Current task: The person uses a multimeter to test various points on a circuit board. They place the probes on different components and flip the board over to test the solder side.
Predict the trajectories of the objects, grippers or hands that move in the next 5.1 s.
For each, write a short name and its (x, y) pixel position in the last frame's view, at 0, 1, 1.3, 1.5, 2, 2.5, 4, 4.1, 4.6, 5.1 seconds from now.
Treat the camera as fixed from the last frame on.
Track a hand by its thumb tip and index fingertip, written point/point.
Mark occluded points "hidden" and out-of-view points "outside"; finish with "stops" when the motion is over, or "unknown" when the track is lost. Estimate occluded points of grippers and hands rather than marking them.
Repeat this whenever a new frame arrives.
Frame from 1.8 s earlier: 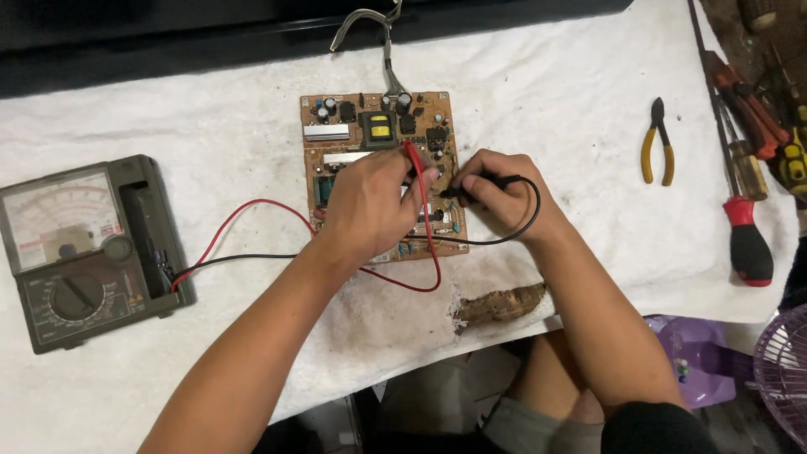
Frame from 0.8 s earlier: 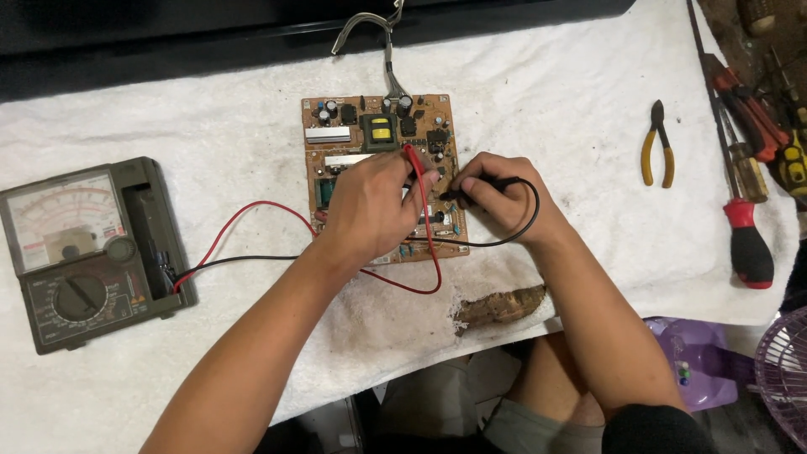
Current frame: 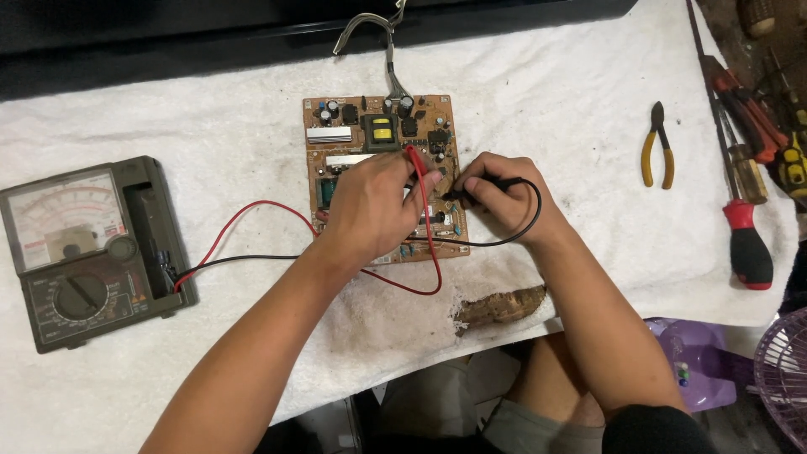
black multimeter probe: (479, 188) (480, 188) (480, 188) (481, 188) (481, 187) (504, 165) (501, 162) stops
right hand: (464, 180)/(459, 194) (464, 181)/(458, 193) (467, 181)/(461, 193) (466, 181)/(460, 194) (465, 180)/(458, 193) (489, 157)/(477, 166) (488, 154)/(476, 160) (482, 153)/(472, 162) (478, 163)/(468, 165) (480, 153)/(469, 159)

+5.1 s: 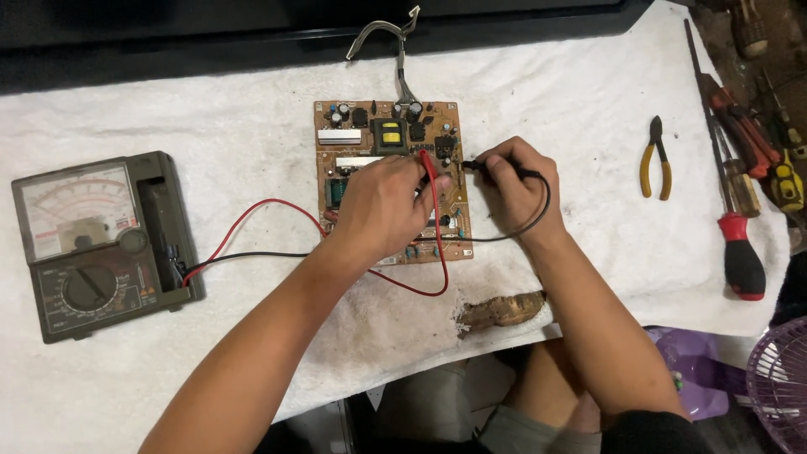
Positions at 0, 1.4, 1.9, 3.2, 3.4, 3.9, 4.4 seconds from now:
red multimeter probe: (429, 166) (436, 187) (438, 187) (341, 105) (353, 112) (354, 117) (358, 119)
black multimeter probe: (502, 169) (494, 182) (495, 172) (475, 98) (466, 104) (459, 112) (457, 124)
left hand: (443, 182)/(421, 196) (448, 189)/(454, 173) (446, 182)/(460, 164) (362, 106)/(359, 88) (367, 113)/(367, 100) (374, 116)/(374, 103) (375, 121)/(377, 109)
right hand: (487, 160)/(475, 165) (480, 172)/(475, 182) (481, 166)/(485, 166) (443, 96)/(437, 86) (440, 112)/(437, 83) (451, 111)/(440, 93) (442, 123)/(433, 111)

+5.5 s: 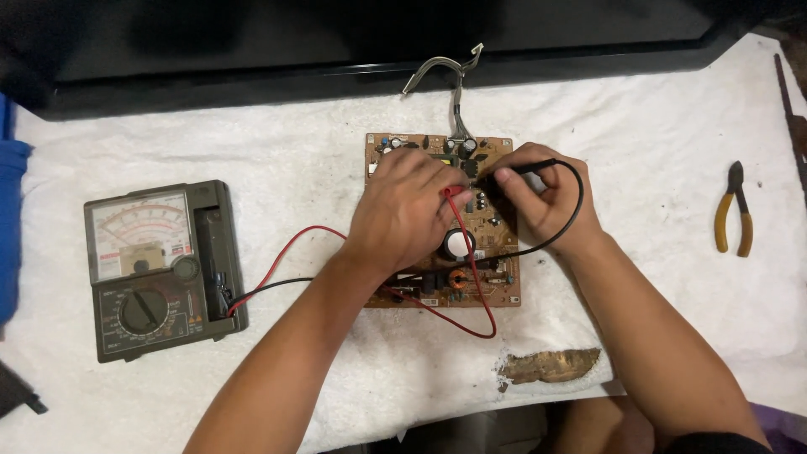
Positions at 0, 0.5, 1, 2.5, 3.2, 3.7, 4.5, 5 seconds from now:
red multimeter probe: (454, 190) (456, 194) (465, 187) (454, 192) (444, 175) (404, 149) (367, 131) (359, 131)
black multimeter probe: (517, 170) (507, 175) (512, 170) (507, 173) (512, 172) (499, 184) (528, 183) (496, 239)
left hand: (469, 196)/(459, 187) (469, 198)/(461, 186) (466, 199)/(469, 169) (463, 195)/(464, 183) (462, 182)/(456, 177) (423, 151)/(427, 155) (384, 135)/(394, 141) (387, 131)/(391, 138)
right hand: (492, 171)/(489, 172) (485, 179)/(485, 176) (491, 174)/(494, 171) (483, 173)/(483, 177) (489, 172)/(485, 176) (477, 185)/(475, 189) (501, 192)/(520, 210) unknown

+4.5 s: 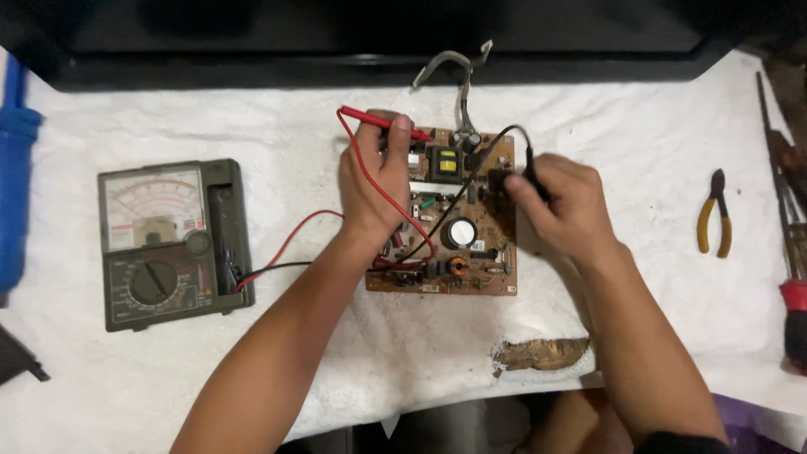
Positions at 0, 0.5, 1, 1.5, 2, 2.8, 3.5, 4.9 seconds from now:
circuit board: (441, 209) (441, 209) (441, 209) (441, 209) (441, 209) (445, 213) (493, 141) (495, 208)
red multimeter probe: (385, 122) (377, 122) (398, 126) (385, 128) (340, 111) (331, 108) (298, 79) (384, 135)
black multimeter probe: (533, 179) (503, 228) (503, 228) (503, 228) (500, 144) (492, 142) (612, 133) (614, 291)
left hand: (401, 127)/(408, 134) (404, 124)/(406, 131) (418, 130)/(421, 141) (400, 124)/(405, 134) (353, 108)/(366, 116) (335, 103)/(353, 109) (299, 73)/(329, 78) (400, 130)/(410, 141)

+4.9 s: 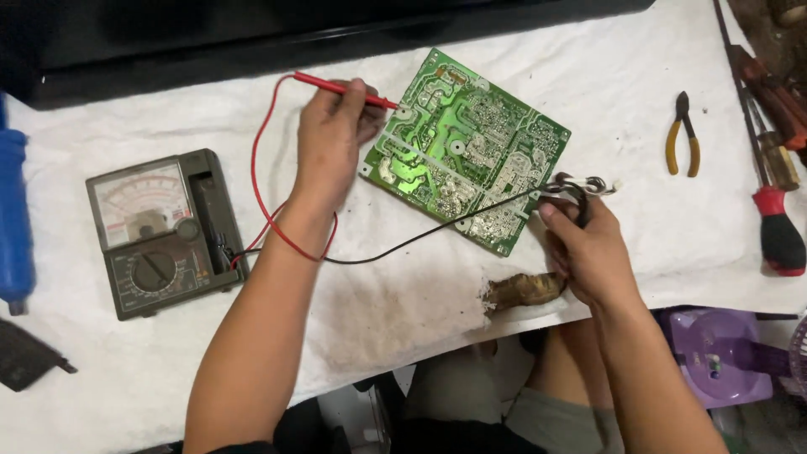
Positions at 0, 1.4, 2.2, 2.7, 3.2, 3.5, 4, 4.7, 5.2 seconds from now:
circuit board: (464, 151) (406, 118) stops
red multimeter probe: (345, 91) (376, 150) (378, 152) (381, 153) (381, 152) (383, 152) (373, 145) stops
black multimeter probe: (580, 209) (487, 122) (466, 168) (461, 170) (460, 174) (460, 172) (460, 182) stops
left hand: (358, 83)/(371, 94) (404, 170)/(396, 156) (398, 180)/(389, 170) (399, 180)/(391, 171) (398, 183)/(389, 168) (399, 181)/(392, 166) (398, 170)/(391, 164) (401, 173)/(393, 164) (393, 176)/(388, 163)
right hand: (543, 206)/(565, 209) (454, 131)/(454, 119) (437, 176)/(437, 171) (435, 179)/(435, 175) (436, 183)/(436, 177) (437, 182)/(435, 177) (431, 186)/(434, 185) stops

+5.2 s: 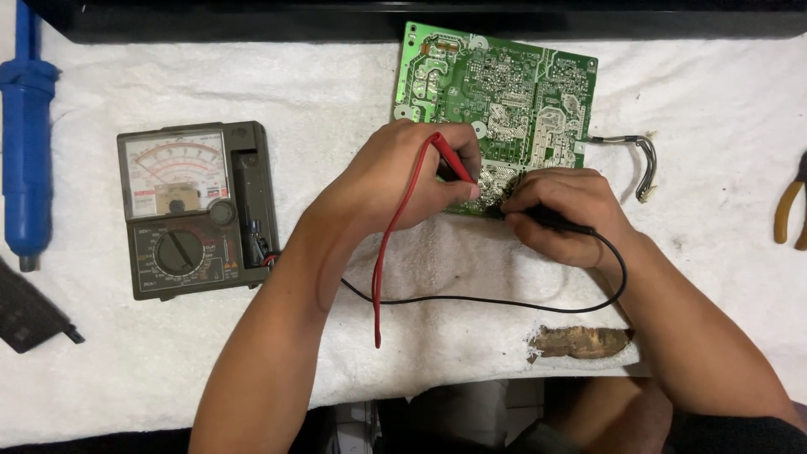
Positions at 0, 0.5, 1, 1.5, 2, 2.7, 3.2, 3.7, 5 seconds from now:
black multimeter probe: (546, 219) (565, 198) (556, 202) stops
left hand: (468, 197)/(465, 181) (476, 183)/(472, 167) (476, 183)/(474, 165) (477, 185)/(472, 165) (486, 182)/(474, 168) (477, 183)/(476, 161) (476, 182)/(476, 163) (477, 183)/(477, 161) (478, 188)/(477, 168)
right hand: (502, 216)/(511, 217) (525, 188)/(529, 189) (515, 191)/(520, 196) (515, 190)/(519, 193) (526, 190)/(524, 190) (517, 190)/(519, 192) stops

